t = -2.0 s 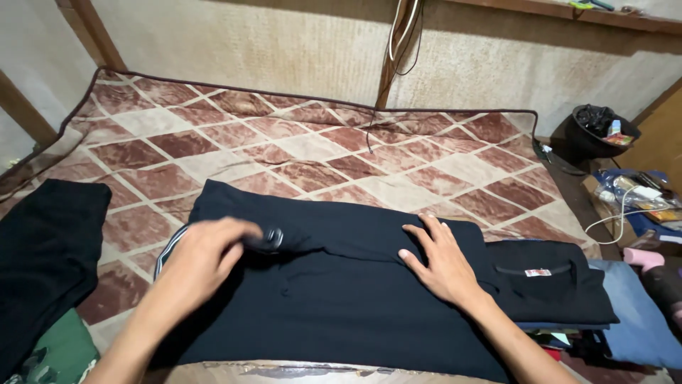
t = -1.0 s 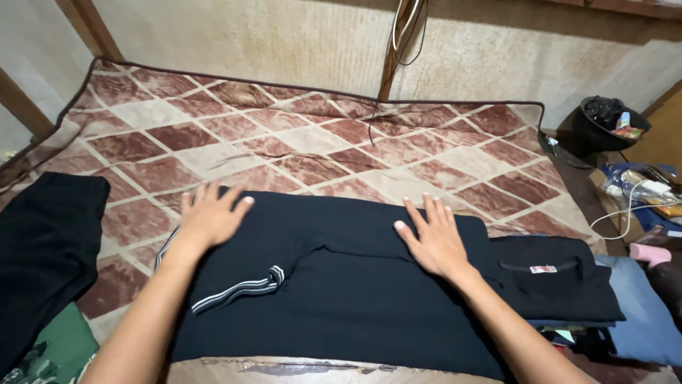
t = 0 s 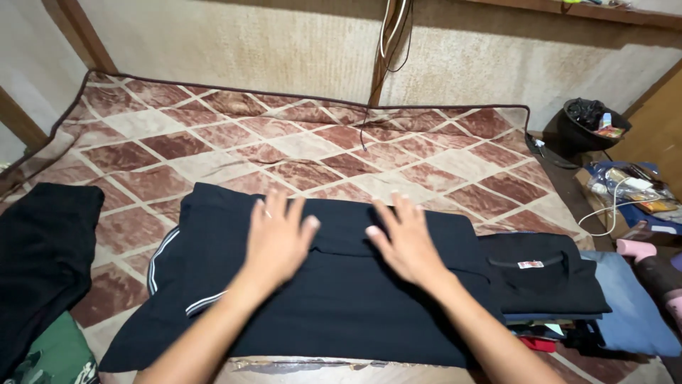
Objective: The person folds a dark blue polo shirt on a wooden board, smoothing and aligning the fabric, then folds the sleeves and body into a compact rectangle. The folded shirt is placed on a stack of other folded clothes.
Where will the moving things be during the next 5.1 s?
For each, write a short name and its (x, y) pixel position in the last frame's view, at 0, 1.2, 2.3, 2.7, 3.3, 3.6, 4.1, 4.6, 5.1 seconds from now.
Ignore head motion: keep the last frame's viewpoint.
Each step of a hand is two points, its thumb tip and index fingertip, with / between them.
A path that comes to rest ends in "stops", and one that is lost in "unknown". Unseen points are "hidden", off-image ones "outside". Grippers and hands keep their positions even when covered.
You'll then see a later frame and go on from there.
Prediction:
dark blue polo shirt with white trim: (320, 277) (319, 279) (319, 282) (325, 281) (305, 282) (300, 280) (287, 282) stops
left hand: (314, 221)/(298, 196) (264, 215)/(252, 189) (291, 284)/(287, 239) outside/(502, 325) (469, 305)/(485, 274) (382, 310)/(378, 268) (387, 253)/(363, 238) (392, 221)/(365, 187) (378, 190)/(381, 169)
right hand: (374, 231)/(384, 200) (408, 231)/(419, 202) (491, 257)/(474, 261) (507, 241)/(493, 228) (449, 212)/(431, 189) (415, 218)/(403, 208) (384, 311)/(395, 284) (391, 360)/(386, 335) (398, 348)/(388, 336)

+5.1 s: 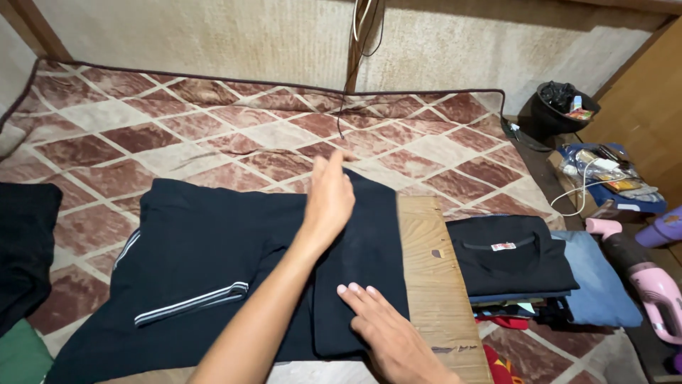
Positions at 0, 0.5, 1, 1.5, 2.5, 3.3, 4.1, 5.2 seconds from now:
dark blue polo shirt with white trim: (250, 273) (248, 275) (246, 275) (248, 276) (254, 280) (308, 283) (310, 273) (315, 277)
left hand: (346, 178)/(348, 156) (320, 204)/(316, 180) (346, 226)/(341, 199) (356, 294)/(335, 246) (412, 348)/(405, 340) (431, 350)/(432, 333) (247, 293)/(252, 273) (278, 291)/(274, 257)
right hand: (368, 336)/(357, 324) (343, 355)/(326, 317) (343, 329)/(342, 282) (364, 284)/(368, 243) (359, 211)/(379, 198) (412, 167)/(412, 156) (393, 257)/(420, 264) (376, 278)/(378, 241)

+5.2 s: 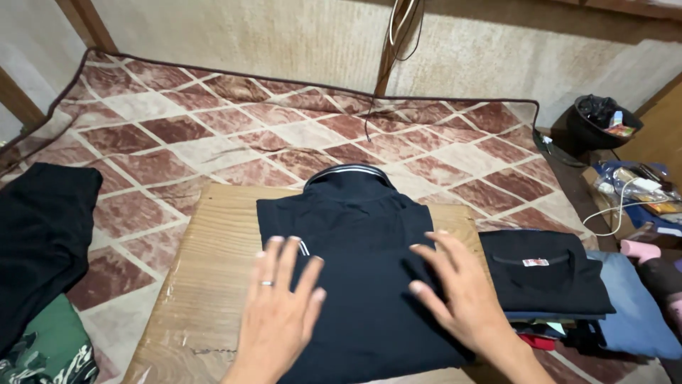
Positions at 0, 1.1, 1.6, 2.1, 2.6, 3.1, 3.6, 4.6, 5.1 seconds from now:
dark blue polo shirt with white trim: (354, 279) (351, 280) (350, 280) (362, 269) (355, 251) (366, 262) (367, 274) (364, 286) (384, 267)
left hand: (317, 290)/(316, 256) (329, 354)/(331, 303) (275, 364)/(293, 333) (263, 276)/(268, 267) (258, 214)/(262, 212) (290, 245)/(285, 226) (293, 255)/(272, 229) (333, 302)/(302, 251) (425, 303)/(426, 233)
right hand: (415, 286)/(419, 248) (403, 350)/(397, 288) (440, 366)/(431, 329) (475, 264)/(462, 256) (419, 283)/(419, 264) (433, 272)/(437, 256) (434, 273)/(441, 266) (425, 282)/(452, 243) (444, 221)/(448, 190)

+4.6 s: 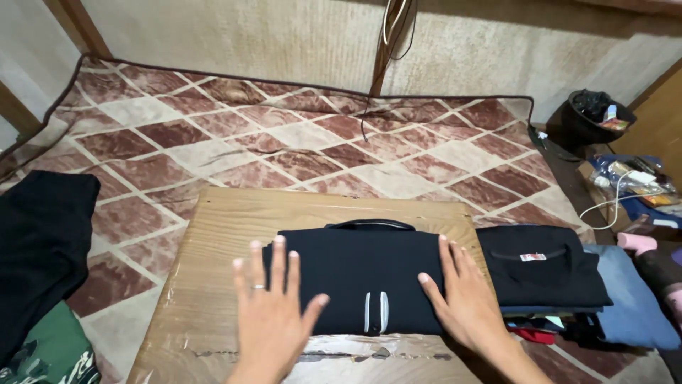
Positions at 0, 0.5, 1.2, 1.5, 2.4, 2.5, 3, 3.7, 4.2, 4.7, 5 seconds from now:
dark blue polo shirt with white trim: (360, 279) (380, 260) (381, 310) (382, 308) (378, 274) (379, 271) (384, 289) (384, 288) (384, 286) (389, 283) (388, 279)
left hand: (329, 296)/(298, 247) (420, 294)/(420, 224) (352, 333)/(349, 330) (349, 256)/(320, 236) (359, 203)/(342, 204) (356, 200)/(344, 197) (375, 248)/(365, 256) (375, 227)/(375, 231) (365, 213)/(365, 222) (387, 241)/(373, 220) (368, 214)/(359, 208)
right hand: (421, 274)/(447, 235) (437, 213)/(441, 182) (403, 275)/(422, 231) (403, 269)/(429, 230) (423, 214)/(419, 202) (421, 217)/(419, 197) (432, 251)/(431, 267) (414, 243)/(397, 225) (395, 262)/(399, 235) (401, 225)/(409, 226) (409, 226)/(414, 218)

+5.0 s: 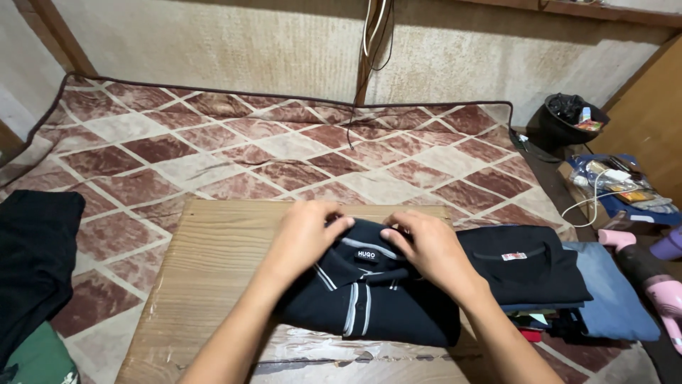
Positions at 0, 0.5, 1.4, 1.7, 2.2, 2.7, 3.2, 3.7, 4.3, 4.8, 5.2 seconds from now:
left hand: (345, 224)/(337, 219) (333, 232)/(326, 215) (317, 224)/(313, 219) (316, 226)/(310, 219) (310, 267)/(310, 248) (309, 243)/(301, 253) (295, 236)/(288, 245) (303, 231)/(292, 236) (293, 228)/(281, 225) (339, 289)/(305, 238) (304, 278)/(266, 261)
right hand: (384, 234)/(389, 226) (392, 217)/(399, 220) (398, 214)/(416, 239) (405, 241)/(416, 245) (412, 229)/(420, 240) (403, 235)/(413, 241) (403, 226)/(413, 230) (416, 216)/(416, 222) (410, 216)/(416, 215) (394, 277)/(411, 232) (420, 278)/(458, 265)

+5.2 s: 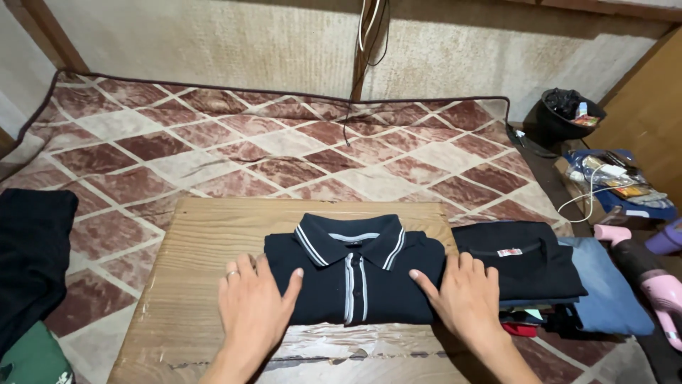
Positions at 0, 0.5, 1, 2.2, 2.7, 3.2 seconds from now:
dark blue polo shirt with white trim: (355, 273) (381, 259) (535, 239) (520, 261) stops
left hand: (299, 276)/(261, 259) (330, 248)/(298, 220) (483, 234)/(490, 214) (535, 288)/(510, 243) (489, 230)/(491, 191) (297, 226)/(281, 192)
right hand: (415, 275)/(453, 261) (441, 246)/(455, 235) (588, 225)/(616, 210) (522, 251)/(526, 230) (520, 227)/(536, 202) (323, 225)/(334, 184)

